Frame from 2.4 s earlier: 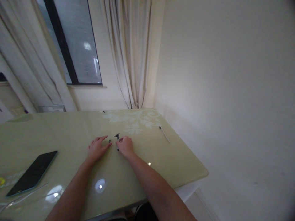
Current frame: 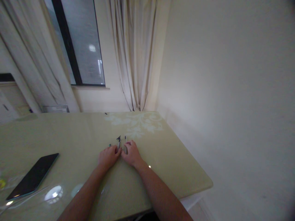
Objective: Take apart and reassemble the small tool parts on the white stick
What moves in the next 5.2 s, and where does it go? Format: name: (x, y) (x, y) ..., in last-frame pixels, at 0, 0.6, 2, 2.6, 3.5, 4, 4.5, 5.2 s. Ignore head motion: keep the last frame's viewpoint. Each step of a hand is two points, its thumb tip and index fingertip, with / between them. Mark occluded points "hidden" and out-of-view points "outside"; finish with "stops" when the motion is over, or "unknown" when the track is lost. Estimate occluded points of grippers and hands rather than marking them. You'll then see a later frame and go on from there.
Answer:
silver and black razor handle: (119, 144) (119, 144) (117, 140) (136, 136) (142, 147) (144, 143) (147, 140) (150, 136)
razor blade cartridge: (118, 138) (118, 138) (118, 131) (130, 136) (136, 150) (134, 148) (150, 140) (151, 140)
white toothbrush: (126, 141) (126, 142) (132, 149) stops
left hand: (120, 148)/(116, 154) (121, 148)/(116, 154) (118, 144)/(116, 149) (124, 145)/(123, 144) (138, 152)/(138, 143) (136, 150)/(135, 141) (150, 143)/(149, 137) (113, 142)/(108, 136)
right hand: (122, 151)/(122, 146) (124, 149)/(124, 145) (123, 141)/(122, 144) (134, 138)/(134, 141) (139, 147)/(143, 153) (144, 140)/(145, 148) unknown

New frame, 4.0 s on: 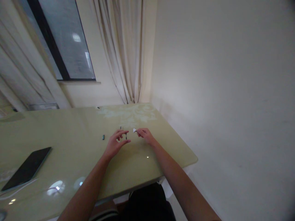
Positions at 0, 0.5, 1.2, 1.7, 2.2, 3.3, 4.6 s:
silver and black razor handle: (138, 132) (141, 129) (144, 126) (134, 128) (130, 135) (131, 134) (131, 137)
razor blade cartridge: (104, 138) (104, 138) (104, 138) (106, 135) (121, 137) (126, 139) (124, 135)
razor blade cartridge: (126, 136) (143, 129) stops
left hand: (130, 139)/(129, 132) (144, 133)/(143, 127) (108, 134)/(102, 130) (110, 135)/(107, 134) (125, 141)/(122, 134) (128, 142)/(127, 135) (125, 135)/(126, 135)

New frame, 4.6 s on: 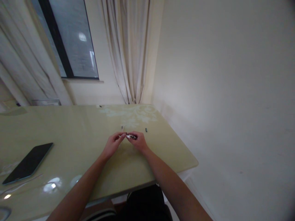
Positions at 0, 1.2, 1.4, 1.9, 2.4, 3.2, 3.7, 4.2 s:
left hand: (126, 134)/(127, 135) (122, 136)/(123, 130) stops

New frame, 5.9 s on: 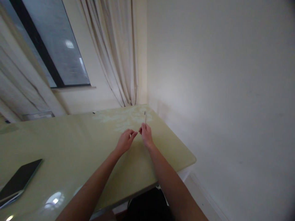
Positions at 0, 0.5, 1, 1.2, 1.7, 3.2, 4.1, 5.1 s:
razor blade cartridge: (140, 132) (139, 133) (125, 135) (126, 136) (130, 136) (115, 139) stops
white toothbrush: (146, 120) (147, 120) (133, 128) (134, 128) (139, 126) (123, 140) stops
left hand: (136, 133)/(136, 136) (140, 135)/(139, 133) (126, 137)/(124, 133) (128, 137)/(126, 133) (129, 139)/(130, 136) (117, 141)/(115, 136) stops
right hand: (142, 122)/(140, 130) (141, 124)/(141, 132) (128, 135)/(128, 139) (128, 136)/(129, 138) (132, 135)/(133, 136) (125, 141)/(126, 143) stops

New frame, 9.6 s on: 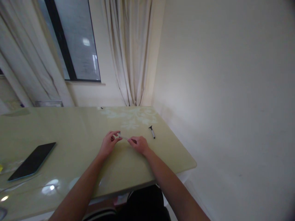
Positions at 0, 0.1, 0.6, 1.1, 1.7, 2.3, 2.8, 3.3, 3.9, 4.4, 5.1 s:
razor blade cartridge: (119, 134) (120, 135) (120, 135) (120, 135) (120, 135) (120, 135) (120, 135) (132, 138) (143, 134) stops
white toothbrush: (126, 139) (128, 136) (126, 138) (127, 138) (127, 137) (127, 137) (129, 133) (159, 122) (160, 132) stops
left hand: (122, 137)/(120, 132) (122, 138)/(121, 133) (122, 137)/(121, 133) (122, 137)/(121, 132) (121, 137)/(120, 132) (122, 137)/(121, 132) (122, 137)/(121, 133) (133, 140)/(133, 136) (144, 136)/(143, 133) stops
right hand: (129, 139)/(130, 143) (130, 138)/(131, 142) (129, 138)/(130, 142) (129, 139)/(131, 143) (129, 139)/(132, 144) (130, 138)/(133, 144) (132, 135)/(136, 142) (161, 124)/(160, 127) (162, 134)/(162, 135) stops

